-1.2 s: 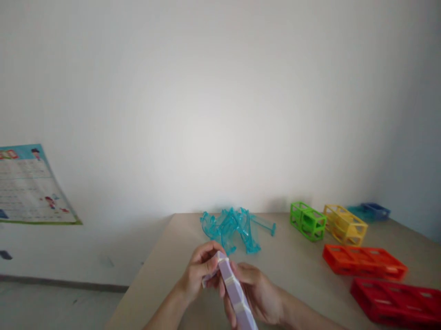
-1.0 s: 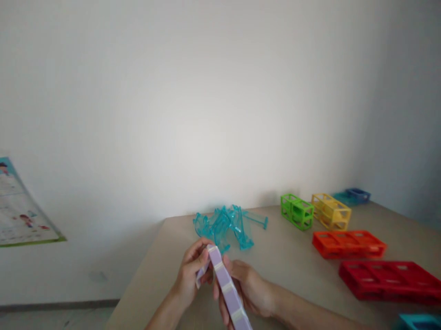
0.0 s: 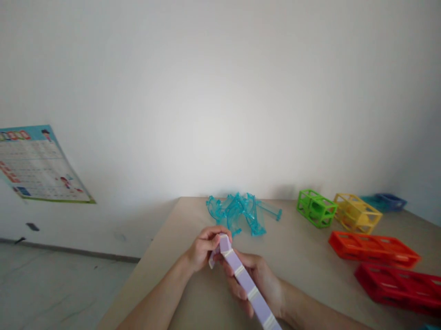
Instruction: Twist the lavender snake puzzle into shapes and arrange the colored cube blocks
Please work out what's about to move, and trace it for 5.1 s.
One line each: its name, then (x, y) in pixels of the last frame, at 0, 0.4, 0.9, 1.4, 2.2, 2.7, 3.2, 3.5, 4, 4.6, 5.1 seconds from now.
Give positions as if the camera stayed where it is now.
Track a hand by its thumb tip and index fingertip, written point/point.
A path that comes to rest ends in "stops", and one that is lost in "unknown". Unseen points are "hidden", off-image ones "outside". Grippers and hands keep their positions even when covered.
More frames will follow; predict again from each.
lavender snake puzzle: (251, 291) (262, 288) (255, 294) (262, 298) (271, 286) (269, 276) (221, 269) (214, 300) (260, 287) (256, 196) (272, 213)
left hand: (222, 237)/(229, 242) (222, 233)/(228, 237) (218, 237)/(226, 248) (219, 238)/(226, 247) (221, 243)/(229, 242) (221, 226)/(233, 229) (213, 244)/(221, 258) (208, 269)/(214, 283) (230, 278)/(239, 302) (240, 244)/(244, 252) (247, 245)/(259, 271)
right hand: (229, 248)/(226, 271) (231, 242)/(224, 265) (222, 265)/(227, 280) (227, 273)/(225, 280) (233, 246)/(234, 269) (234, 232)/(236, 253) (222, 286)/(234, 303) (224, 329)/outside (270, 292)/(275, 301) (246, 227)/(242, 229) (264, 226)/(259, 232)

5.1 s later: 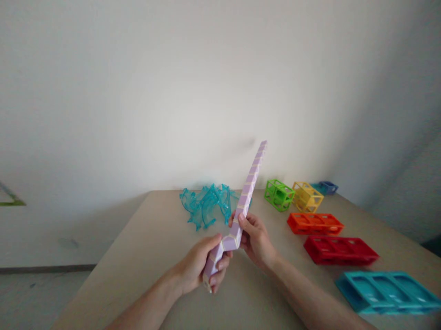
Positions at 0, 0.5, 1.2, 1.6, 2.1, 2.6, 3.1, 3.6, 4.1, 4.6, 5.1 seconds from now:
lavender snake puzzle: (245, 201) (271, 190) (287, 198) (249, 196) (256, 190) (251, 209) (295, 213) (257, 209) (262, 203) (265, 206) (269, 206)
left hand: (220, 233)/(231, 255) (217, 229)/(226, 249) (215, 228)/(221, 242) (226, 239)/(235, 267) (235, 253)/(233, 261) (227, 245)/(240, 264) (229, 234)/(227, 234) (231, 252)/(237, 248) (229, 249)/(234, 244) (225, 243)/(234, 246) (225, 239)/(227, 233)
right hand: (237, 213)/(232, 219) (238, 220)/(233, 215) (240, 223)/(236, 215) (245, 216)/(232, 219) (247, 214)/(236, 215) (242, 217)/(234, 216) (234, 223)/(239, 219) (246, 216)/(240, 218) (243, 219)/(238, 217) stops

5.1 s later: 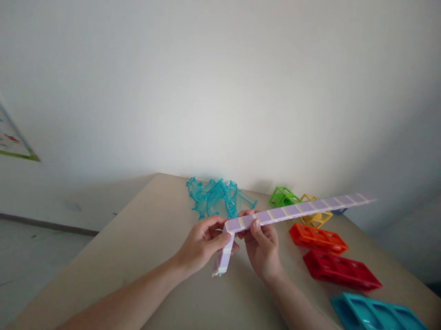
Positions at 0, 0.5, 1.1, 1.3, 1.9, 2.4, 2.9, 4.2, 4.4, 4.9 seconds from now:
lavender snake puzzle: (284, 213) (271, 214) (272, 215) (278, 215) (276, 213) (273, 209) (270, 204) (260, 210) (259, 209) (267, 216)
left hand: (233, 236)/(233, 230) (234, 235)/(229, 237) (232, 234)/(239, 251) (231, 233)/(233, 253) (233, 238)/(234, 255) (239, 255)/(228, 263) (240, 261)/(226, 265) (227, 233)/(235, 246) (230, 236)/(238, 245) (232, 236)/(246, 249)
right hand: (253, 220)/(248, 218) (249, 224)/(243, 222) (251, 225)/(246, 220) (251, 224)/(245, 220) (253, 227)/(247, 224) (257, 231)/(247, 223) (253, 230)/(246, 223) (249, 223)/(242, 222) (247, 222)/(243, 222) (249, 221)/(250, 236)

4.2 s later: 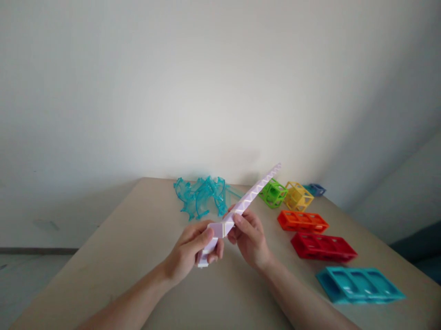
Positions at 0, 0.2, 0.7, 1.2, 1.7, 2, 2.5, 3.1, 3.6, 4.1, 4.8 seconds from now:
lavender snake puzzle: (245, 201) (244, 200) (252, 206) (248, 206) (256, 205) (258, 201) (249, 200) (243, 206) (258, 214) (263, 212) (244, 207)
left hand: (214, 228)/(224, 239) (217, 230)/(227, 238) (220, 231)/(235, 240) (223, 239)/(235, 239) (219, 230)/(226, 241) (221, 236)/(230, 243) (216, 241)/(234, 232) (212, 227)/(218, 213) (210, 221)/(211, 213) (214, 223)/(217, 216) (217, 245)/(236, 235)
right hand: (235, 214)/(230, 215) (233, 214)/(231, 215) (235, 213)/(238, 227) (238, 208)/(237, 230) (236, 218)/(234, 222) (231, 217)/(235, 224) (228, 220)/(229, 232) (234, 212)/(224, 217) (235, 215)/(228, 216) (235, 216)/(232, 209) (245, 209)/(231, 200)

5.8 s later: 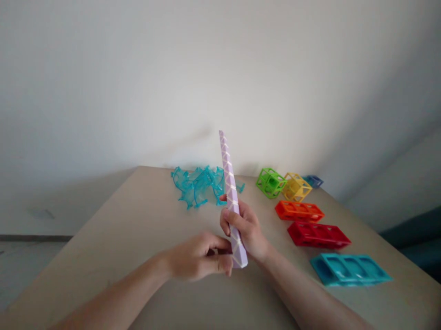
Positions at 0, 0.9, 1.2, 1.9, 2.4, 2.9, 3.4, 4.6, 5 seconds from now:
lavender snake puzzle: (232, 194) (292, 217) (297, 195) (249, 190) (256, 173) (252, 176) (253, 168) (270, 191) (283, 200)
left hand: (237, 261)/(236, 272) (216, 211)/(223, 211) (213, 212)/(225, 224) (223, 223)/(239, 249) (236, 237)/(223, 228) (236, 238)/(238, 238) (241, 251)/(234, 240) (231, 232)/(223, 224) (223, 218)/(218, 212)
right hand: (225, 209)/(220, 200) (231, 206)/(232, 201) (238, 205)/(243, 194) (249, 199)/(234, 187) (243, 196)/(233, 188) (243, 197)/(233, 189) (240, 207)/(231, 202) (243, 208)/(241, 201) (234, 207)/(237, 205)

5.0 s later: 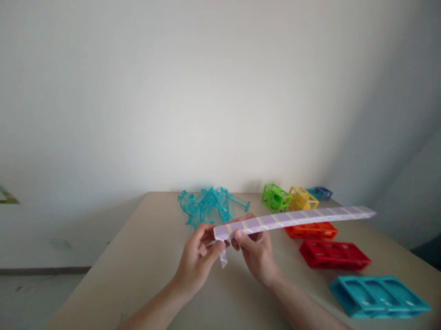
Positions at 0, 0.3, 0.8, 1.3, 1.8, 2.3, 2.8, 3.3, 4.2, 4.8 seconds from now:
lavender snake puzzle: (281, 220) (276, 216) (252, 213) (254, 197) (270, 185) (267, 192) (269, 213) (257, 212) (252, 205) (250, 209)
left hand: (226, 242)/(222, 235) (225, 240)/(229, 241) (226, 253)/(232, 278) (235, 254)/(233, 258) (228, 247)/(232, 244) (226, 242)/(234, 249) (230, 252)/(230, 241) (223, 240)/(224, 243) (220, 246)/(227, 241) (221, 242)/(225, 239)
right hand: (235, 230)/(238, 227) (236, 228)/(236, 228) (242, 236)/(232, 219) (240, 220)/(236, 208) (240, 220)/(236, 210) (232, 231)/(233, 223) (240, 227)/(237, 220) (240, 228)/(239, 221) (240, 230)/(235, 226) (239, 226)/(234, 224)

